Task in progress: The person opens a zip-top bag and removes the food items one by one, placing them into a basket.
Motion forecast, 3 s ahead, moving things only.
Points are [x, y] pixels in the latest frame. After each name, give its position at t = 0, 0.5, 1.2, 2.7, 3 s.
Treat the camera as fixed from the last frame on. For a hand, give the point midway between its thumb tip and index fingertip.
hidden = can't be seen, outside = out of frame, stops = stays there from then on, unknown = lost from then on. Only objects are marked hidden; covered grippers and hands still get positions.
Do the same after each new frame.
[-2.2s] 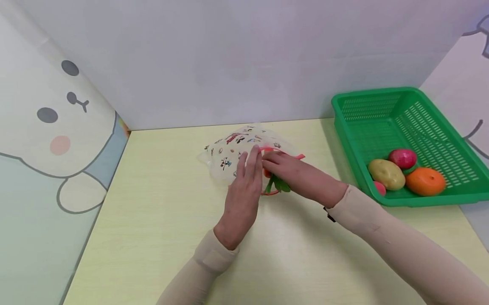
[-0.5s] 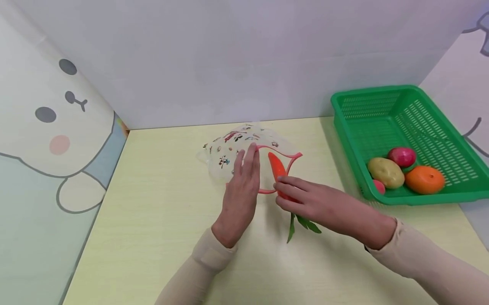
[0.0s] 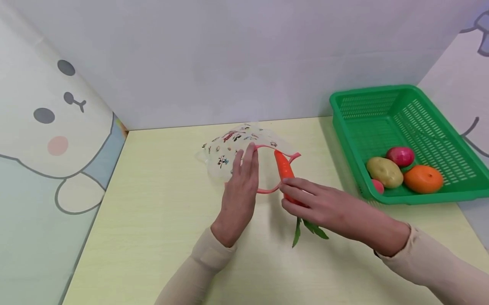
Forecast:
orange toy carrot with green leaves: [287, 176] [292, 181] [315, 165] [359, 124] [364, 124]
right hand: [298, 209] [303, 214] [327, 196] [371, 147] [376, 142]

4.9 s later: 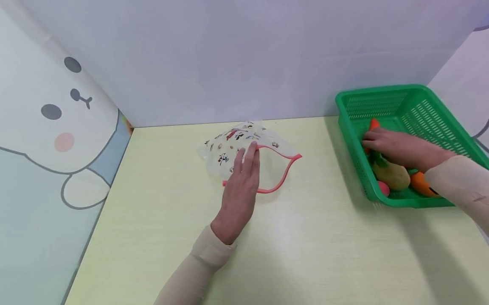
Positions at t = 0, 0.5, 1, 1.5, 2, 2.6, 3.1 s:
orange toy carrot with green leaves: [374, 130] [370, 133] [369, 136] [369, 137] [369, 145] stops
right hand: [375, 153] [374, 159] [374, 161] [375, 161] [374, 153] [386, 139] [381, 127]

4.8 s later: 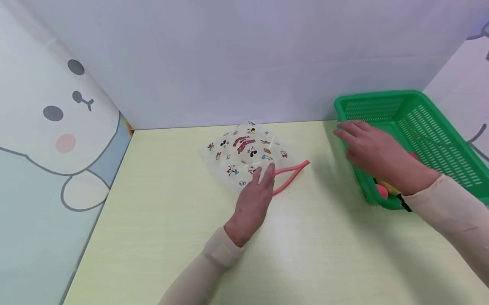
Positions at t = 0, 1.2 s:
left hand: [270, 190] [294, 197]
right hand: [345, 141] [325, 156]

